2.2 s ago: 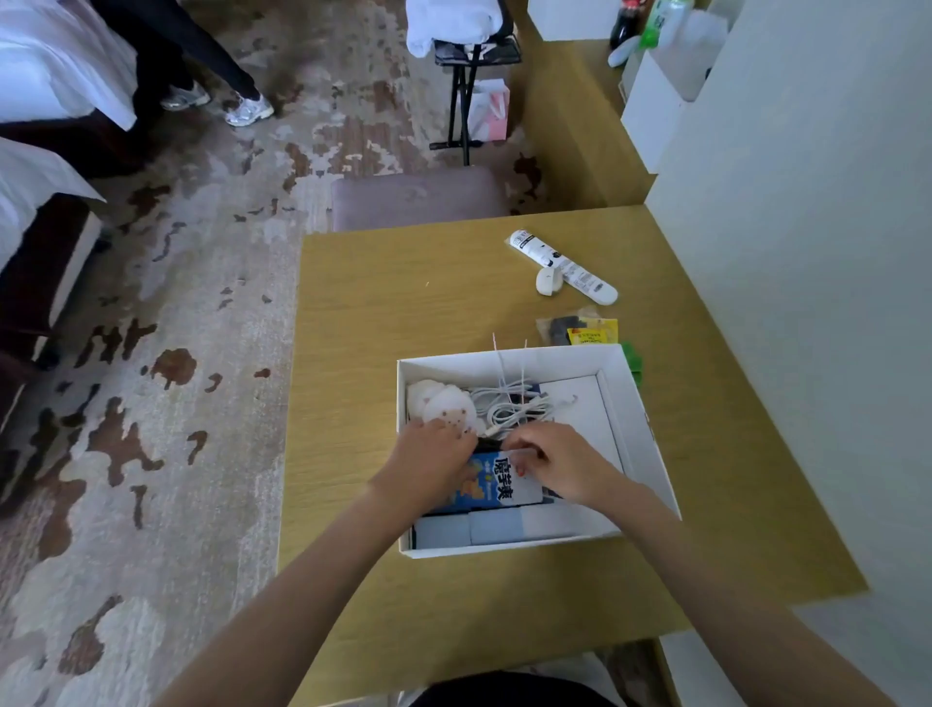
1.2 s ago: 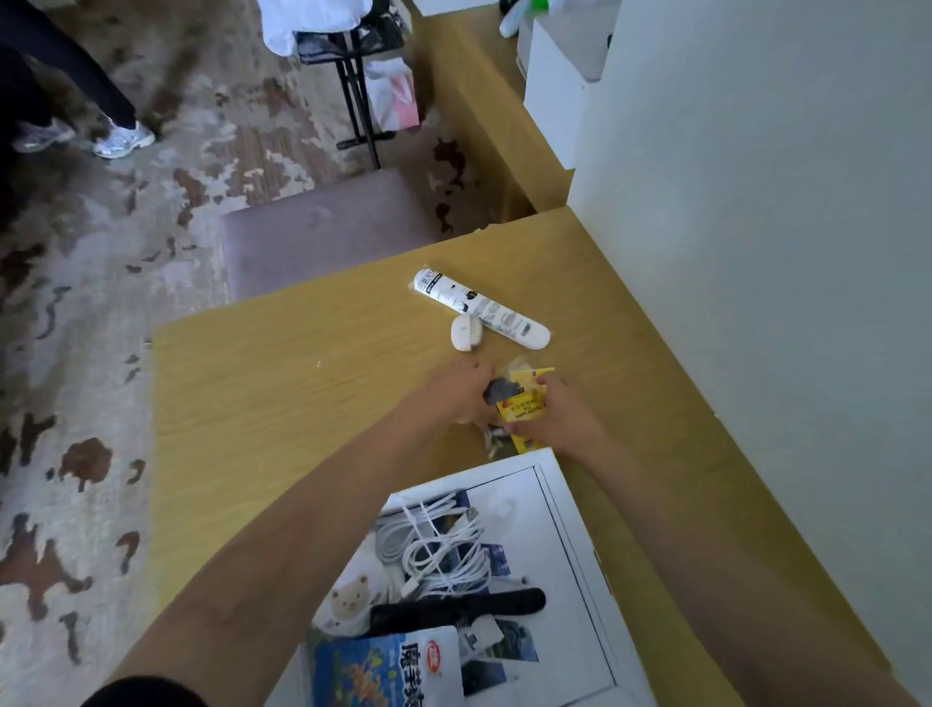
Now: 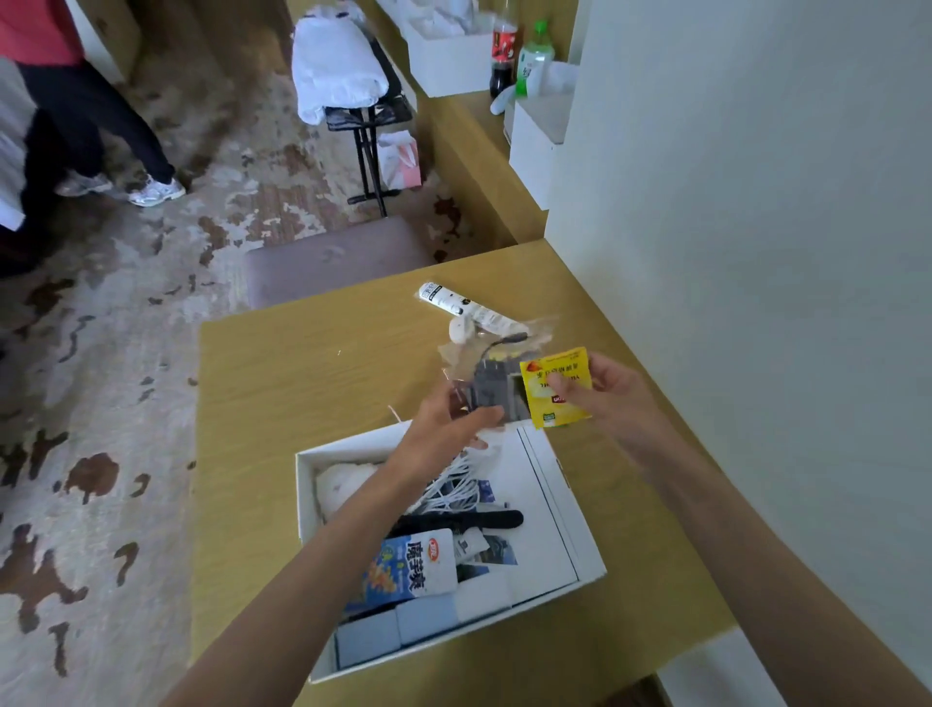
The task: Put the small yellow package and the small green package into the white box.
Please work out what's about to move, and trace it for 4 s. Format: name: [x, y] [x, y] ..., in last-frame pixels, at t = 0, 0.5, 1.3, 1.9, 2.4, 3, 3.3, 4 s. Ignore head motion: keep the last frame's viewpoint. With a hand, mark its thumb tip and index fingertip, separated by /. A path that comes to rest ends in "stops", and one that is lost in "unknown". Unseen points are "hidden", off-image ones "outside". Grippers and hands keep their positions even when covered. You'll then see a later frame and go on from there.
black power adapter in clear bag: [498, 386] [521, 452] [478, 454] [484, 456] stops
yellow tea packet: [556, 388] [543, 442] [487, 441] [501, 478] [523, 564] [541, 562] stops
yellow tea packet: [512, 369] [512, 369] [512, 369] [512, 369] [512, 369] [512, 369] [510, 370] [511, 417]
green tea packet: [541, 384] [541, 384] [541, 384] [541, 384] [541, 384] [541, 384] [541, 384] [557, 363]
left hand: [500, 410]/[491, 387] [483, 499]/[486, 456] [464, 491]/[456, 465] [476, 498]/[466, 455] [481, 543]/[492, 528] [471, 391]/[491, 381] [483, 361]/[483, 358] [500, 382]/[492, 376]
right hand: [550, 376]/[542, 370] [537, 431]/[545, 444] [495, 453]/[500, 420] [532, 491]/[510, 477] [539, 525]/[506, 511] [550, 386]/[544, 389] [538, 386]/[542, 386] [556, 371]/[560, 354]

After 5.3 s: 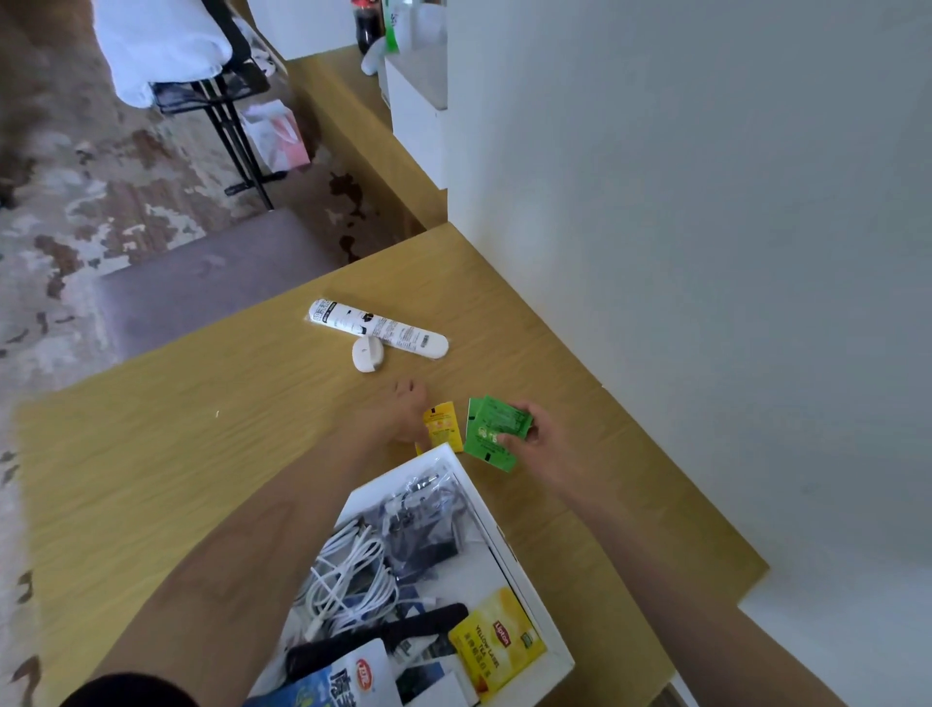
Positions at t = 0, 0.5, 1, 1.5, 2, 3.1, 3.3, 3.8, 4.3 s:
yellow tea packet: [441, 427] [444, 425] [452, 449] hidden hidden hidden hidden hidden hidden
green tea packet: [499, 420] [505, 418] [497, 447] [491, 609] [489, 638] stops
green tea packet: [489, 449] [489, 449] [489, 449] [489, 449] [489, 449] [488, 417] [485, 414] [485, 519] [463, 603]
thin green snack stick packet: hidden hidden hidden hidden hidden [380, 479] [377, 446] [367, 502] [357, 653]
left hand: [435, 439]/[419, 392] [427, 411]/[427, 411] [452, 417]/[466, 416] [454, 593]/[458, 596] [447, 593]/[436, 594] [366, 479]/[358, 480] [384, 451]/[375, 453] [355, 532]/[363, 503] [350, 685]/[344, 668]
right hand: [497, 437]/[497, 411] [509, 430]/[507, 406] [502, 455]/[499, 384] [480, 599]/[464, 580] [483, 547]/[466, 525] [477, 442]/[502, 403] [489, 418]/[493, 417] [476, 517]/[467, 521] [452, 607]/[436, 615]

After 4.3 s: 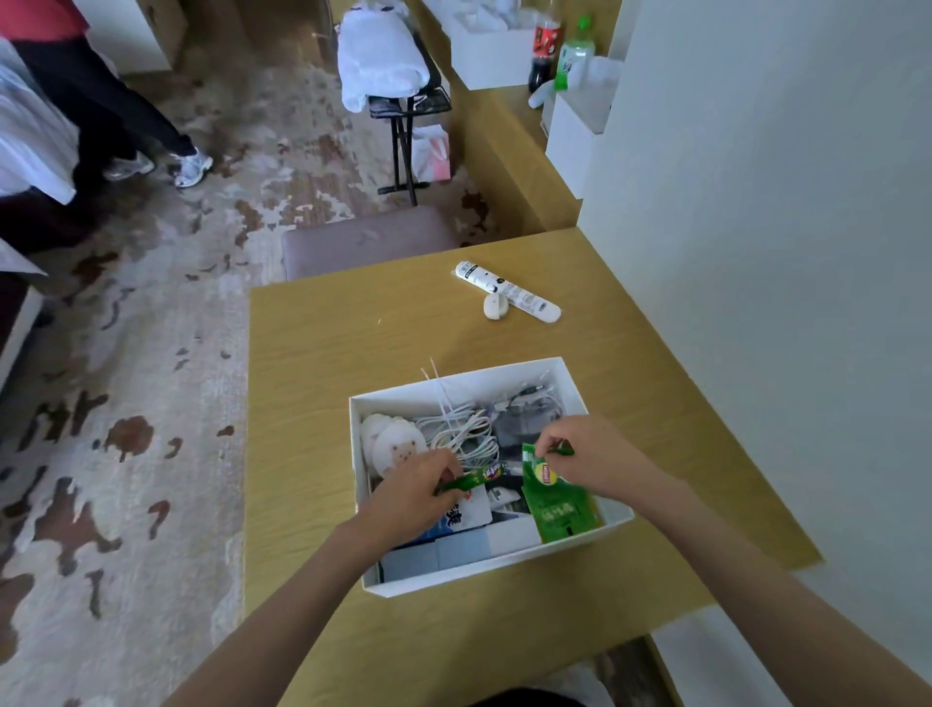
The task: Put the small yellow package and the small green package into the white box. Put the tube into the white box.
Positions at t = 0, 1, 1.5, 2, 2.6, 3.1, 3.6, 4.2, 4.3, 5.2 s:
green tea packet: [549, 472] [558, 497] [565, 501] stops
thin green snack stick packet: [466, 480] hidden hidden [445, 528] stops
small white oval case: [495, 306] [495, 306] [495, 306] [495, 306] [496, 298] [487, 317] [482, 437] [516, 470] stops
white tube with black print: [508, 292] [508, 292] [508, 292] [508, 292] [501, 283] [546, 313] [579, 338] [558, 437] [533, 466] [464, 540]
left hand: [463, 490]/[460, 478] [533, 471]/[530, 465] [549, 481]/[540, 467] [518, 332]/[524, 333] [508, 315]/[506, 301] [501, 329]/[496, 306] [494, 451]/[503, 409] [466, 434]/[466, 406] [449, 432]/[440, 393] [362, 474]/[372, 458]
right hand: [549, 454]/[535, 457] [581, 473]/[549, 457] [577, 449]/[562, 435] [576, 344]/[565, 341] [527, 322]/[525, 301] [557, 340]/[570, 326] [587, 362]/[576, 360] [595, 466]/[603, 476] [581, 478]/[578, 481] [516, 516]/[507, 521]

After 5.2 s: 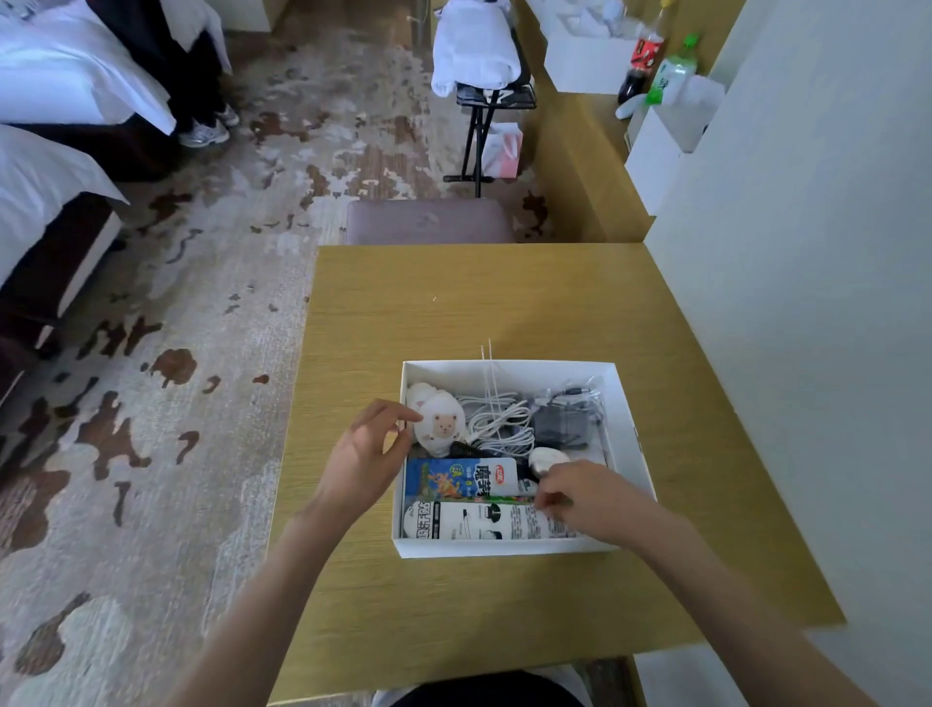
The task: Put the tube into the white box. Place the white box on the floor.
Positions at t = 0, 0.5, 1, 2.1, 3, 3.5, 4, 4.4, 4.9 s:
white cardboard box: [520, 456] [520, 456] [512, 454] [124, 511] outside hidden hidden hidden hidden
white tube with black print: [488, 520] outside stops
left hand: [407, 435]/[418, 421] [416, 425]/[394, 381] [399, 456]/[397, 445] outside unknown
right hand: [544, 508]/[534, 510] [621, 439]/[614, 420] [612, 461]/[614, 484] [243, 450]/[262, 483] outside unknown

